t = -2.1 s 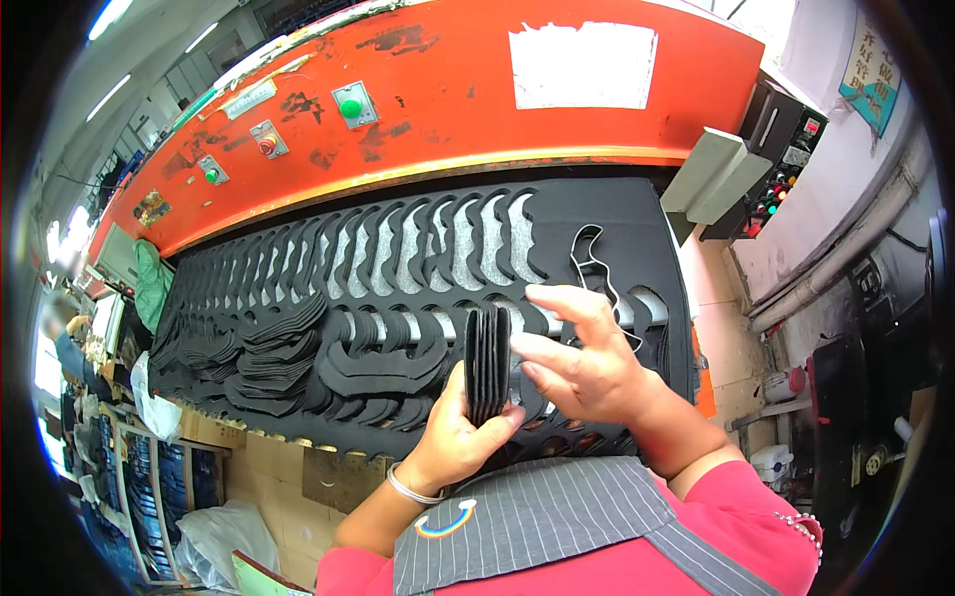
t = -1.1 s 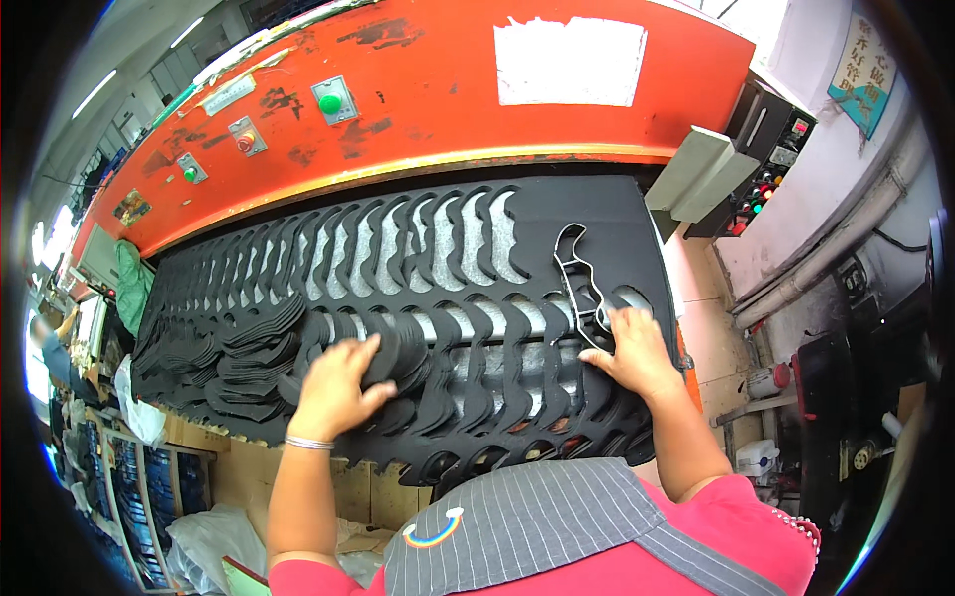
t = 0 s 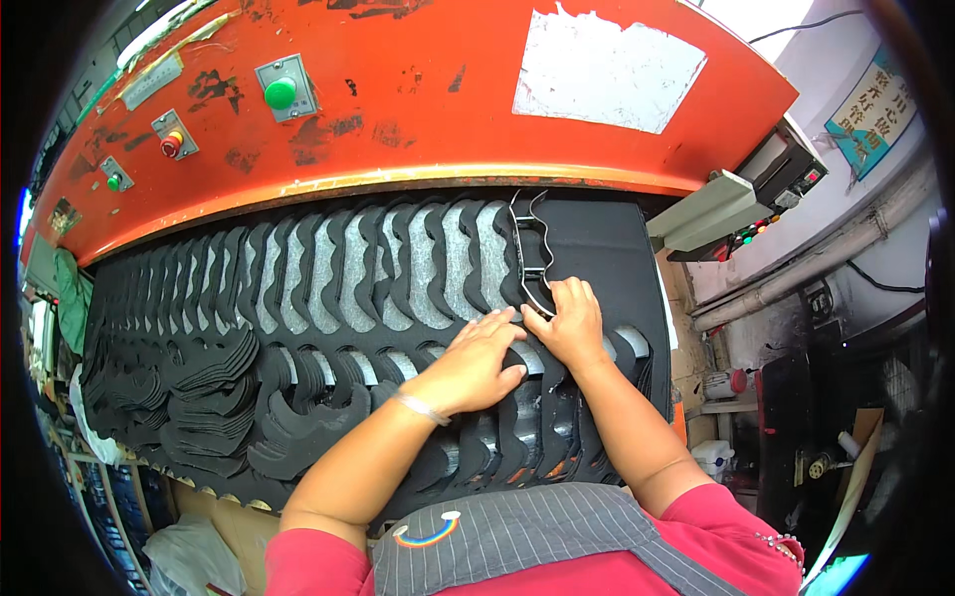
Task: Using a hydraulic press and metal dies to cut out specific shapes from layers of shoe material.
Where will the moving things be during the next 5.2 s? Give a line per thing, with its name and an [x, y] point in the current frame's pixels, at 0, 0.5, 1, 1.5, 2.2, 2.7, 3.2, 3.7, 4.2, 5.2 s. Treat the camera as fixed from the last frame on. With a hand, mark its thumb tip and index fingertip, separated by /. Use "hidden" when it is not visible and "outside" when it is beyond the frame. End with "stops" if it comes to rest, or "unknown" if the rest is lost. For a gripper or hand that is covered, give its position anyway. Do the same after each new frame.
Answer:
curved metal cutting die: [531, 253] [527, 214] [527, 214] [527, 214] [527, 214] [524, 251] [533, 256] [527, 252] [537, 233] [658, 417]
sliding press table with layered black material: [380, 331] [336, 242] [336, 242] [360, 232] [391, 267] [375, 331] stops
left hand: [518, 374]/[522, 332] [166, 220]/[158, 205] [126, 196]/[114, 195] [395, 316]/[404, 308] [416, 400]/[403, 388] [533, 375]/[519, 337] [538, 368]/[525, 329] [530, 312]/[534, 305] [555, 263]/[555, 259] [637, 478]/[649, 411]
right hand: [529, 309]/[550, 286] [503, 242]/[523, 217] [292, 134]/[309, 122] [418, 332]/[438, 331] [450, 408]/[445, 400] [544, 319]/[539, 309] [541, 311]/[546, 315] [546, 328]/[543, 316] [568, 270]/[568, 264] [623, 451]/[611, 411]

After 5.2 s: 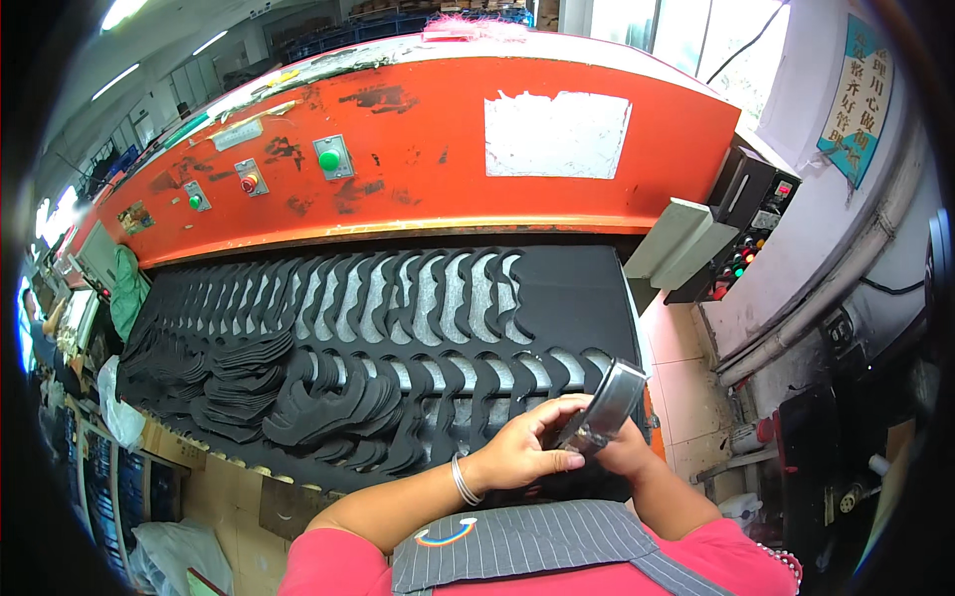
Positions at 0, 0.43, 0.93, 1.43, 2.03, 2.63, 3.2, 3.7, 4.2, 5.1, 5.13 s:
curved metal cutting die: [604, 408] [539, 369] [577, 310] [546, 284] [543, 292] [541, 256] [541, 256] [541, 256] [541, 256] [545, 309] [545, 306]
stack of black cut pieces: [575, 426] [483, 363] [310, 354] [328, 431] stops
sliding press table with layered black material: [388, 349] [388, 349] [388, 349] [388, 349] [394, 354] [362, 261] [362, 261] [401, 278] [419, 300] [414, 380] [414, 380]
left hand: [582, 464]/[594, 402] [555, 412]/[539, 380] [320, 354]/[297, 333] [467, 391]/[452, 335] [548, 445]/[549, 405] [232, 236]/[223, 229] [190, 246]/[184, 235] [428, 348]/[427, 351] [435, 398]/[420, 406] [541, 361]/[545, 356] [543, 360]/[545, 355]
right hand: [574, 442]/[563, 407] [575, 449]/[535, 404] [562, 360]/[576, 356] [534, 331]/[555, 313] [535, 336]/[554, 312] [481, 287]/[493, 265] [333, 215]/[344, 193] [431, 374]/[441, 363] [440, 412]/[446, 403] [561, 371]/[565, 370] [563, 371]/[566, 369]

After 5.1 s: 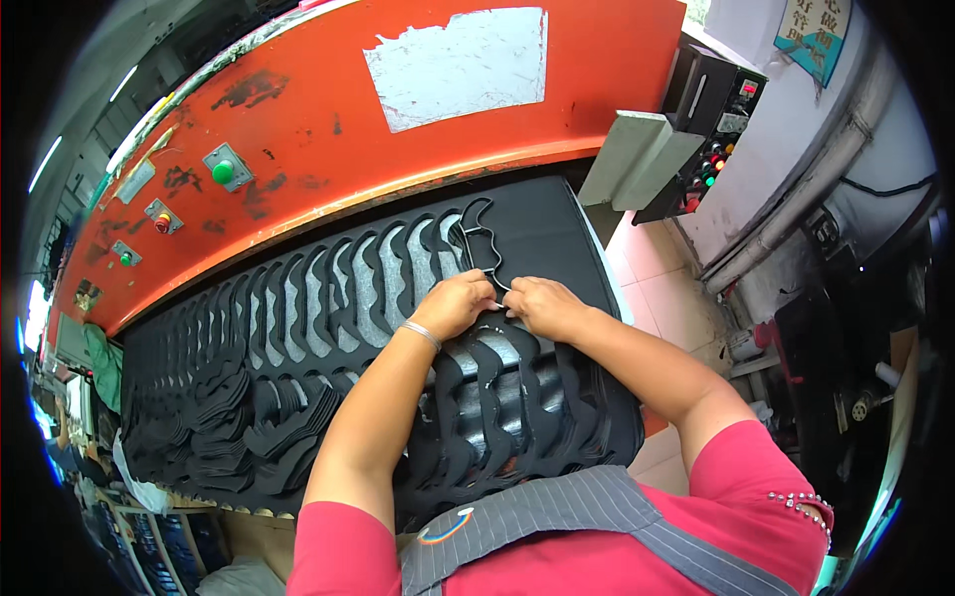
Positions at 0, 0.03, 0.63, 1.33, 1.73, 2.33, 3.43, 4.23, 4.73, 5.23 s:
curved metal cutting die: [480, 249] [479, 247] [480, 246] [480, 243] [471, 288] [549, 418] [516, 234] [518, 240] [511, 231] hidden
stack of black cut pieces: hidden hidden hidden hidden [481, 291] [507, 432] [300, 422] [278, 409] stops
sliding press table with layered black material: [355, 358] [355, 358] [355, 358] [355, 358] [355, 358] [355, 358] [355, 358] [365, 357] [349, 317] [349, 317]
left hand: [487, 305]/[490, 299] [489, 304]/[490, 298] [495, 310]/[491, 303] [505, 317]/[488, 309] [407, 268]/[479, 257] [546, 476]/[519, 398] [319, 439]/[280, 404] [526, 345]/[525, 319] [272, 343]/[267, 307] [133, 296]/[119, 310]
right hand: [511, 313]/[514, 310] [512, 312]/[516, 309] [512, 316]/[517, 310] [511, 283]/[513, 277] [533, 407]/[534, 389] [505, 451]/[494, 419] [514, 292]/[529, 251] [530, 303]/[539, 259] [543, 254]/[574, 196] [225, 259]/[226, 216]

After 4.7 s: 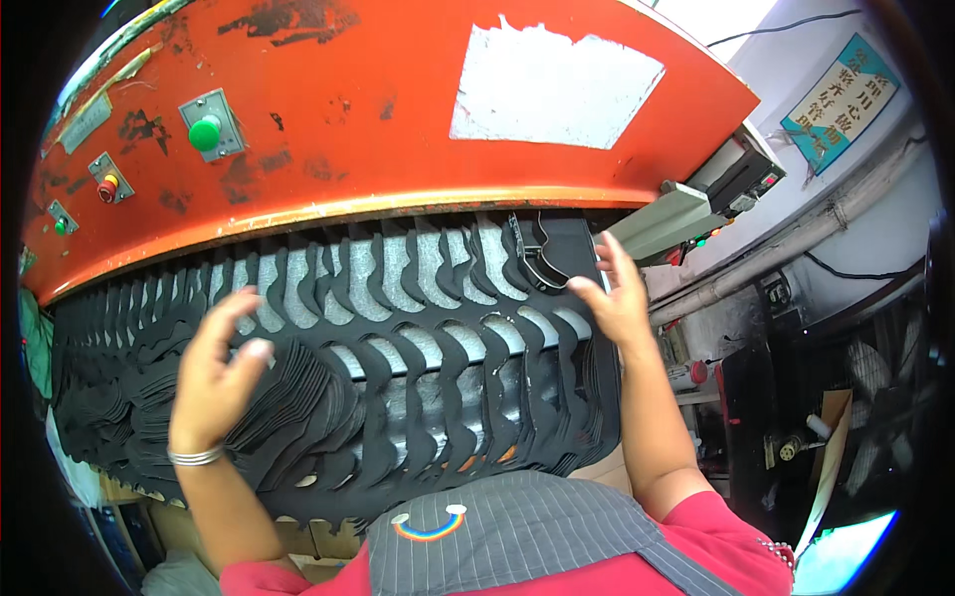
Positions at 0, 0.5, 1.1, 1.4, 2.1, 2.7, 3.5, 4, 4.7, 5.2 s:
curved metal cutting die: [537, 253] hidden hidden hidden [533, 261] [532, 280] [543, 285] [538, 276] [540, 280] [540, 290]
sliding press table with layered black material: [366, 328] [366, 328] [326, 287] [338, 280] [327, 316] [301, 369] stops
left hand: [263, 351]/[256, 301] [72, 243]/[57, 258] [243, 311]/[249, 302] [375, 360]/[359, 365] [418, 474]/[378, 478] [539, 350]/[532, 338] [552, 351]/[545, 345] [544, 350]/[539, 343] [548, 349]/[545, 339] [98, 216]/[96, 212]
right hand: [569, 285]/[605, 234] [208, 228]/[220, 167] [356, 370]/[369, 350] [381, 382]/[392, 372] [536, 326]/[536, 312] [549, 353]/[552, 353] [561, 352]/[564, 350] [558, 356]/[560, 349] [553, 353]/[562, 348] [558, 343]/[568, 337]

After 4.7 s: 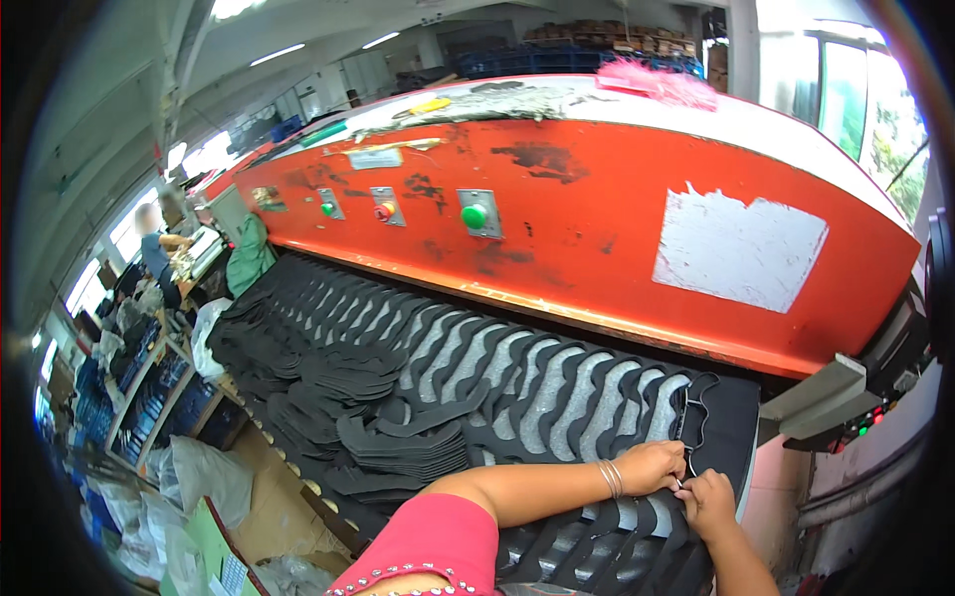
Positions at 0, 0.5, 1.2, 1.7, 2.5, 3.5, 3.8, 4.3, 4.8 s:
green and yellow hammer: [316, 136] [316, 136] [375, 117] [304, 79] hidden [588, 585] [590, 594] stops
left hand: [673, 487]/[676, 478] [382, 220]/[380, 216] [356, 131]/[345, 131] [316, 135]/[324, 149] [516, 550]/[509, 541] [510, 556]/[493, 549] [511, 555]/[507, 547] [609, 523]/[624, 483] [652, 488]/[660, 464]
right hand: [676, 494]/[686, 492] [686, 488]/[696, 486] outside/[599, 590] [513, 581]/[536, 572] outside outside/[613, 584] [671, 479]/[680, 474] [680, 469]/[685, 466] [673, 476]/[681, 479]

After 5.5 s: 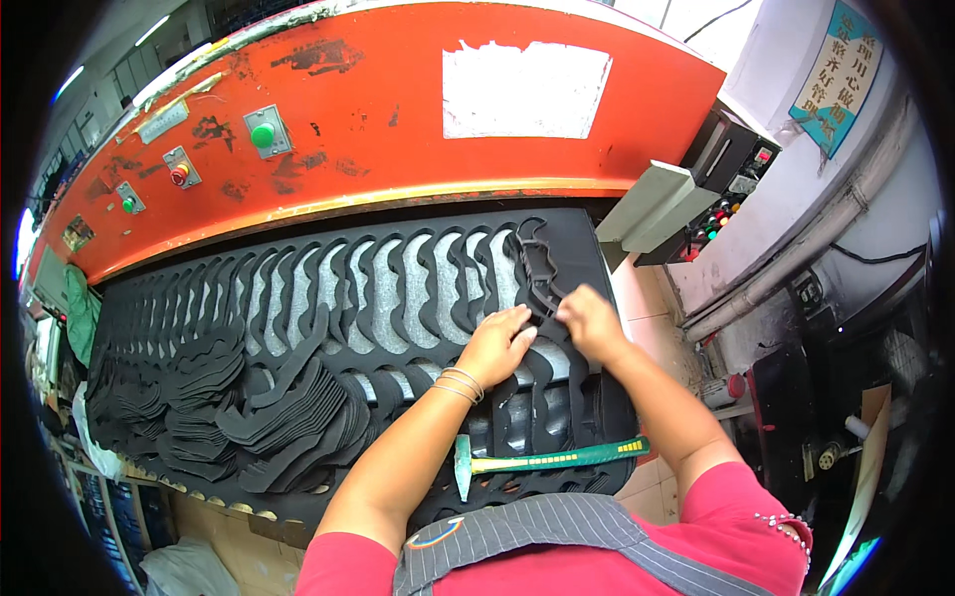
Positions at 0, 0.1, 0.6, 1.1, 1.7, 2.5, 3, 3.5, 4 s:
curved metal cutting die: [539, 270] [546, 260] [547, 397] [471, 399] [576, 286] [571, 266] [565, 267] [563, 289] hidden
stack of black cut pieces: hidden hidden [563, 421] [466, 438] [290, 366] [308, 333] [277, 411] [174, 489] [174, 489]
sliding press table with layered black material: [358, 358] [358, 358] [358, 358] [358, 358] [358, 358] [358, 358] [382, 370] [311, 391] [311, 391]
left hand: [533, 334]/[528, 313] [532, 321]/[522, 305] [567, 465]/[566, 412] [531, 445]/[499, 405] [263, 362]/[255, 336] [245, 393]/[240, 351] [274, 485]/[245, 431] [137, 398]/[109, 374] [57, 346]/[55, 332]
right hand: [562, 314]/[565, 312] [587, 285]/[587, 289] [557, 443]/[541, 386] [549, 479]/[511, 399] [572, 343]/[593, 319] [566, 321]/[584, 293] [566, 316]/[583, 289] [503, 364]/[519, 325] [154, 307]/[157, 292]

